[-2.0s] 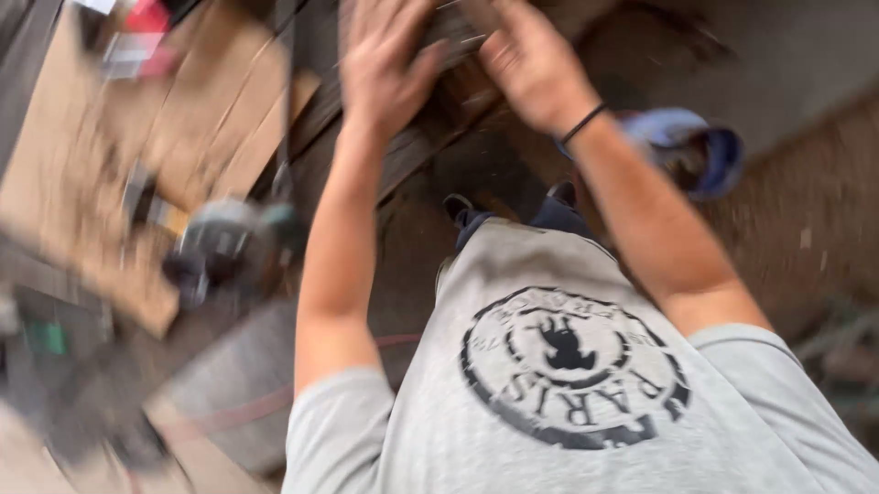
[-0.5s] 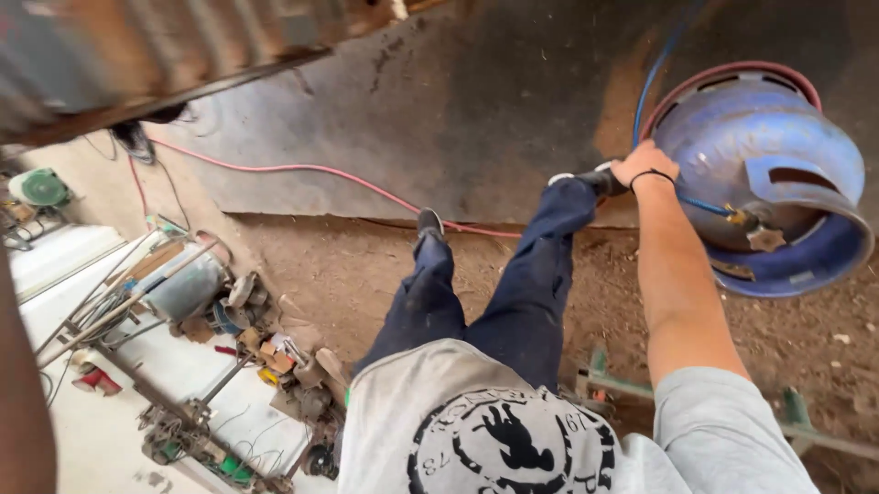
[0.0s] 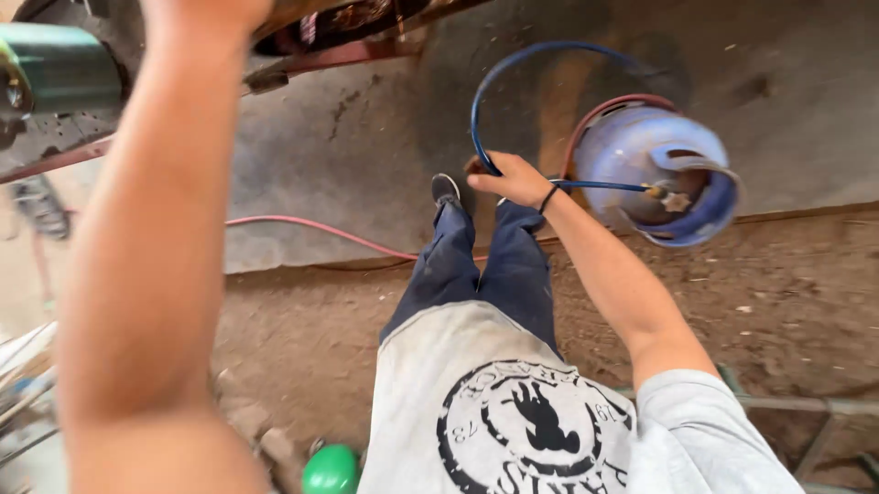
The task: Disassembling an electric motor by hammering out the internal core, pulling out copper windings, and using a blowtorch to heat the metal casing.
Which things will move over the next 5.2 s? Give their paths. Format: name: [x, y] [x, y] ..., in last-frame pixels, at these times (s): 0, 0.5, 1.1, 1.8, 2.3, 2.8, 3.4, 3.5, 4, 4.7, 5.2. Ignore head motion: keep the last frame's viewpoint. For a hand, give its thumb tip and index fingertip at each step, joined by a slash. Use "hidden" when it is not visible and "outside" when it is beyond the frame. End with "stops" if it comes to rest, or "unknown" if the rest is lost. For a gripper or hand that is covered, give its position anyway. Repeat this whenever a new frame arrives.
gas blowtorch with blue hose: [481, 167] [374, 187] [387, 258] [272, 229] [226, 303] [167, 398] [347, 267] [351, 267] [439, 292] [421, 299] [432, 339]
small lighter: hidden hidden hidden hidden hidden hidden [709, 188] [714, 185] [707, 183] [663, 187] [592, 226]
gas cylinder valve knob: [676, 202] [676, 202] [676, 202] [676, 202] [676, 202] [676, 202] [699, 201] [704, 200] [699, 198] [684, 197] [684, 203]
right hand: [465, 180]/[468, 171] [549, 380]/[545, 364] [399, 390]/[429, 369] [660, 276]/[676, 259] unknown

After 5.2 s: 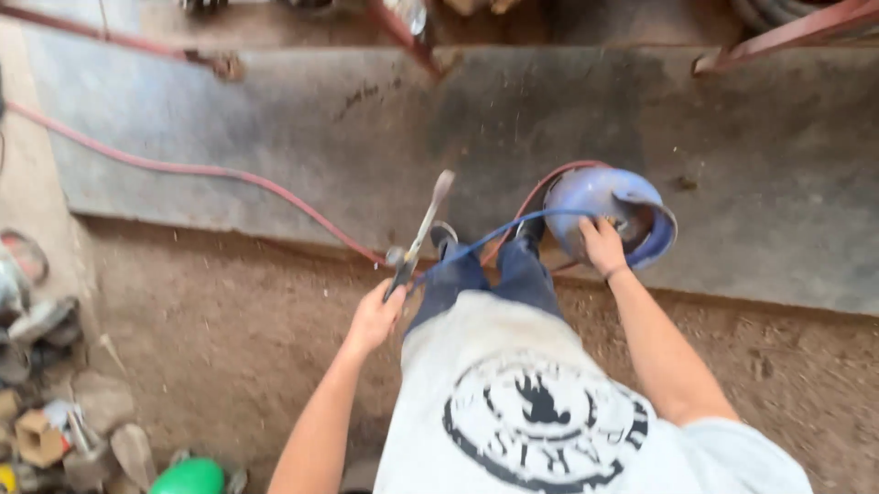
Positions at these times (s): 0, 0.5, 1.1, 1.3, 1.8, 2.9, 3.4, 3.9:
gas blowtorch with blue hose: [409, 261] [394, 301] [402, 257] [427, 196] [449, 137] [463, 112] stops
small lighter: [561, 215] [469, 204] hidden hidden hidden hidden hidden hidden
left hand: [402, 292]/[407, 295] [385, 333]/[391, 325] [402, 287]/[408, 294] [429, 232]/[437, 239] [456, 179]/[467, 186] [469, 152]/[483, 158] stops
right hand: [582, 216]/[589, 218] [466, 194]/[469, 218] [568, 281]/[580, 287] [587, 286]/[604, 288] [621, 285]/[631, 286] [644, 262]/[642, 270] [634, 266]/[633, 272] [634, 266]/[632, 275]

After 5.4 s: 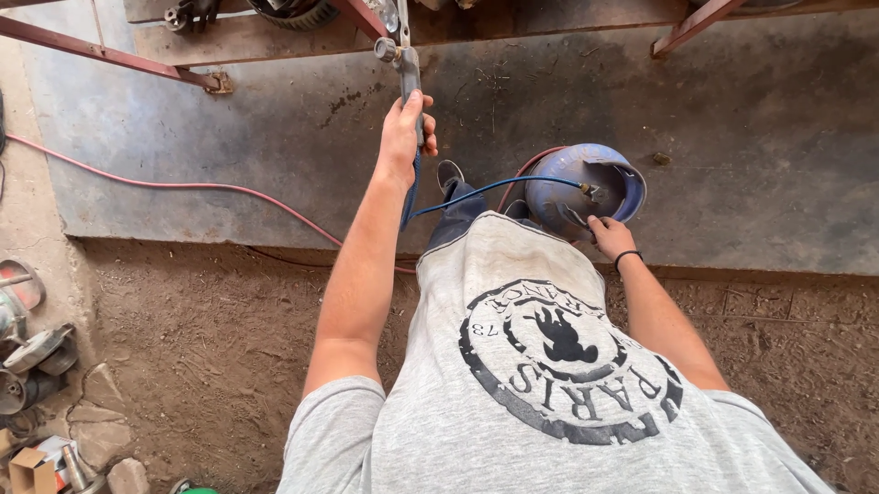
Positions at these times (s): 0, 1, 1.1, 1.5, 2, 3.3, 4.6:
gas blowtorch with blue hose: [408, 58] [427, 45] [428, 47] [420, 51] [415, 49] [418, 47] [410, 53]
left hand: [414, 91]/[429, 102] [434, 80]/[448, 92] [435, 81]/[450, 93] [428, 85]/[443, 96] [422, 85]/[439, 95] [425, 84]/[440, 94] [419, 90]/[434, 99]

